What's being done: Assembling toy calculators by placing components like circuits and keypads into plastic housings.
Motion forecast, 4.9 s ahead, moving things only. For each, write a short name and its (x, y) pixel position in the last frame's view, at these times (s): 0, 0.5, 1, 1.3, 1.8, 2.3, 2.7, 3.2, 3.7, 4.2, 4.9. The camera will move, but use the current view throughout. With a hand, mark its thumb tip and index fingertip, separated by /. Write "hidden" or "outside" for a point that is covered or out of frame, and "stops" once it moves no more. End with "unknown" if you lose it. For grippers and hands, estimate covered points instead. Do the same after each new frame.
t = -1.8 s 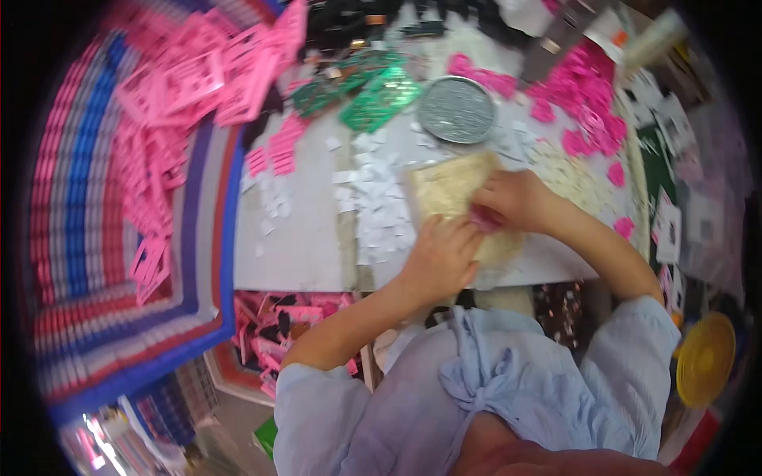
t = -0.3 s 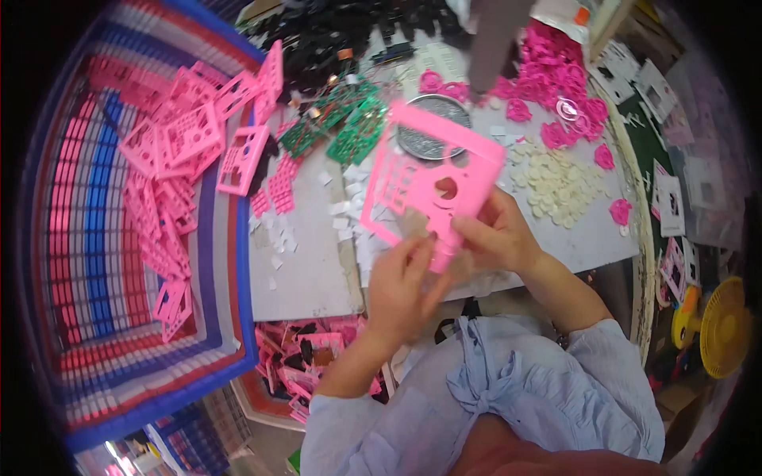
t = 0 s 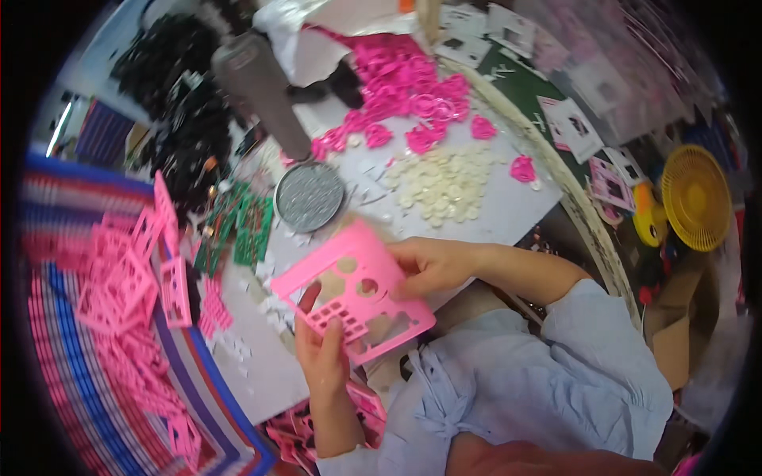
pink plastic housing panel: (354, 294) (315, 278) (339, 272) (344, 274) (325, 274) (329, 277) (329, 280) (336, 295) (330, 273) (329, 267) (366, 277)
printed cartoon face card: hidden (554, 122) (520, 128) (353, 284) (323, 293) (327, 295) (324, 297) (338, 307) (330, 285) (337, 283) hidden
left hand: (328, 319)/(294, 288) (306, 299)/(258, 282) (315, 304)/(304, 273) (318, 312)/(328, 295) (334, 301)/(266, 298) (343, 302)/(272, 295) (343, 304)/(266, 299) (269, 307)/(282, 293) (294, 309)/(315, 308) (273, 303)/(280, 298) (373, 330)/(359, 303)
right hand: (400, 287)/(374, 270) (568, 141)/(571, 114) (534, 125)/(528, 122) (383, 250)/(367, 213) (354, 301)/(336, 261) (367, 310)/(337, 265) (365, 316)/(337, 262) (384, 316)/(350, 277) (392, 299)/(368, 272) (397, 278)/(371, 259) (390, 251)/(350, 238)

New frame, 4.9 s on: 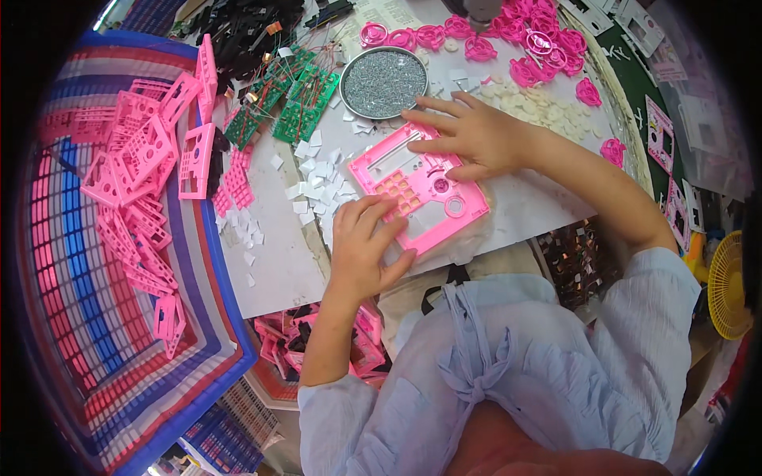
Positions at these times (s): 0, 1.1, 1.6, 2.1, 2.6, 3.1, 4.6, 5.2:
grey electric screwdriver: (482, 10) (482, 10) (482, 10) hidden hidden hidden (604, 131) (615, 155)
left hand: (410, 251)/(407, 217) (434, 248)/(429, 210) (436, 248)/(431, 211) (287, 130)/(266, 145) (284, 113)/(282, 130) (286, 124)/(270, 136) (453, 211)/(450, 205) (459, 208)/(446, 196)
right hand: (456, 172)/(417, 143) (444, 182)/(446, 174) (445, 178)/(448, 171) (445, 178)/(449, 169) (457, 201)/(447, 185) (465, 211)/(446, 185) (491, 181)/(478, 125) (492, 198)/(475, 143)

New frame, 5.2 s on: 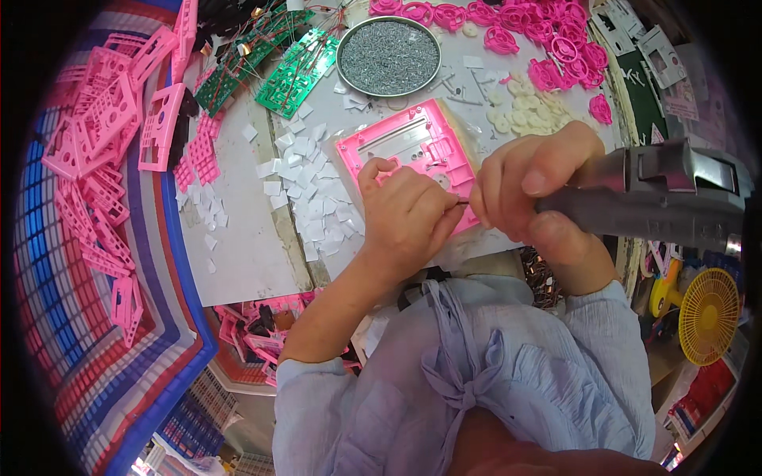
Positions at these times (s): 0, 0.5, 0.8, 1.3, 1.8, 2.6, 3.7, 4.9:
grey electric screwdriver: (649, 200) (637, 157) (633, 153) (617, 133) (545, 143) (593, 42) hidden hidden
pink button keypad: hidden hidden hidden hidden hidden hidden (401, 205) (389, 188)
brown-backed wired circuit board: (218, 89) (218, 89) (218, 89) (218, 89) (218, 89) (218, 89) (218, 89) (235, 47)
left hand: (459, 210)/(448, 196) (444, 223)/(443, 190) (446, 221)/(444, 190) (439, 221)/(444, 188) (428, 222)/(435, 205) (213, 148)/(194, 161) (367, 242)/(356, 216) (201, 88)/(195, 92)
right hand: (537, 230)/(530, 159) (541, 186)/(525, 135) (540, 182)/(519, 131) (511, 169)/(495, 121) (438, 186)/(447, 154) (530, 57)/(517, 25) (412, 213)/(394, 193) (404, 233)/(373, 166)

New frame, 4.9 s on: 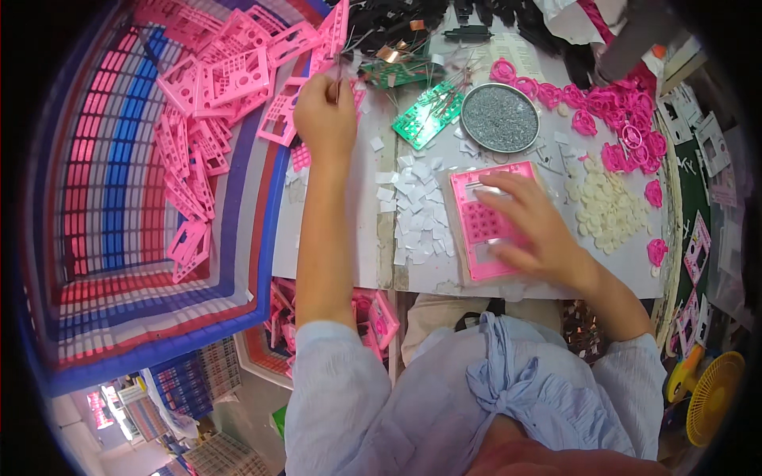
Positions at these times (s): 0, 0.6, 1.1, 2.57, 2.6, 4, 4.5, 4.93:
brown-backed wired circuit board: (391, 71) (390, 138) (404, 195) (503, 316) (503, 314) (485, 215) (479, 210) (477, 217)
left hand: (350, 91)/(344, 93) (355, 158)/(324, 121) (402, 201)/(415, 185) (496, 331)/(514, 317) (497, 331)/(514, 315) (483, 274)/(483, 238) (479, 273)/(482, 241) (487, 124)/(484, 117)
right hand: (489, 253)/(478, 198) (391, 112)/(390, 104) (496, 150)/(482, 158) (526, 356)/(500, 293) (521, 350)/(496, 292) (494, 212)/(492, 172) (491, 259)/(481, 217) (496, 251)/(480, 219)

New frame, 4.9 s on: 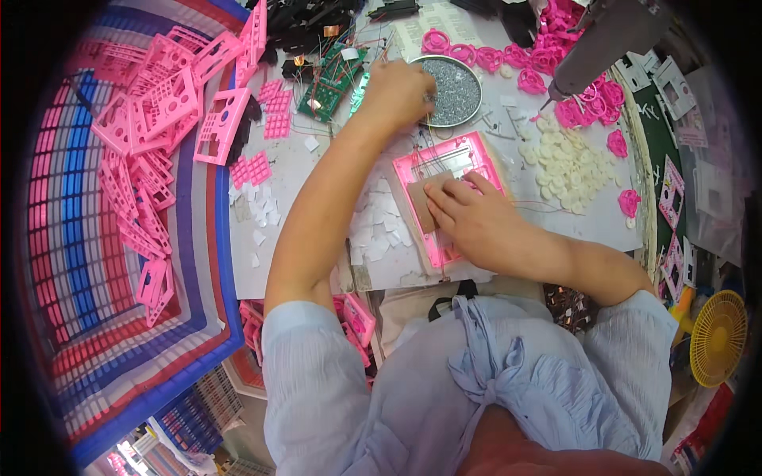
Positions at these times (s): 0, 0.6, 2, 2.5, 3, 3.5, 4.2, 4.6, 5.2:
grey electric screwdriver: (601, 45) (601, 45) (601, 45) (549, 53) (590, 161) (573, 142) (532, 143) (587, 154) (555, 162)
left hand: (429, 100)/(425, 93) (438, 73)/(433, 69) (449, 219)/(446, 215) (449, 220)/(450, 215) (448, 224)/(449, 217) (445, 224)/(447, 220) (452, 230)/(444, 232) (451, 223)/(450, 220) (422, 95)/(418, 90)
right hand: (458, 233)/(435, 202) (455, 235)/(440, 204) (486, 220)/(460, 200) (508, 70)/(482, 27) (487, 199)/(481, 167) (481, 187)/(475, 160) (436, 177)/(450, 159) (486, 202)/(475, 167) (455, 208)/(460, 184)

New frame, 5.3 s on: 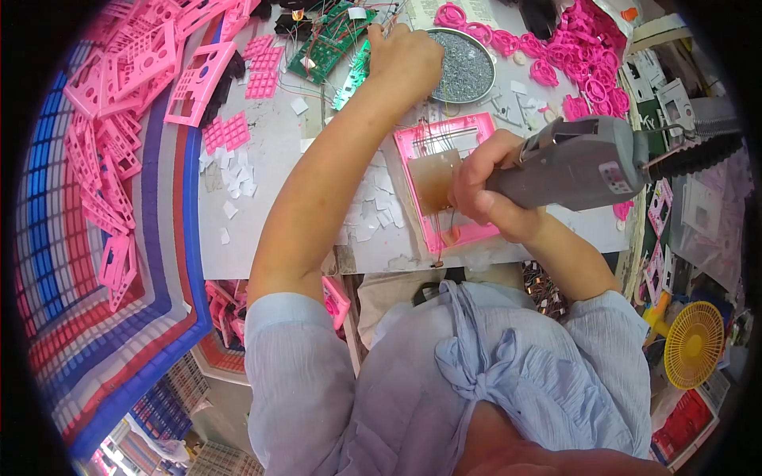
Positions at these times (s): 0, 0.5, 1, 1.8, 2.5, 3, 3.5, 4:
grey electric screwdriver: (566, 167) (544, 194) (600, 166) (530, 117) (546, 77) (597, 55) hidden hidden
left hand: (430, 71)/(427, 66) (428, 47)/(421, 43) (440, 215)/(443, 195) (439, 235)/(433, 210) (465, 243)/(455, 236) (445, 228)/(444, 219) (440, 211)/(440, 199) (436, 205)/(436, 183)
right hand: (470, 199)/(477, 174) (444, 218)/(460, 198) (510, 215)/(495, 171) (424, 160)/(426, 138) (436, 126)/(438, 102) (484, 174)/(483, 127) (454, 198)/(448, 192) (451, 197)/(449, 191)

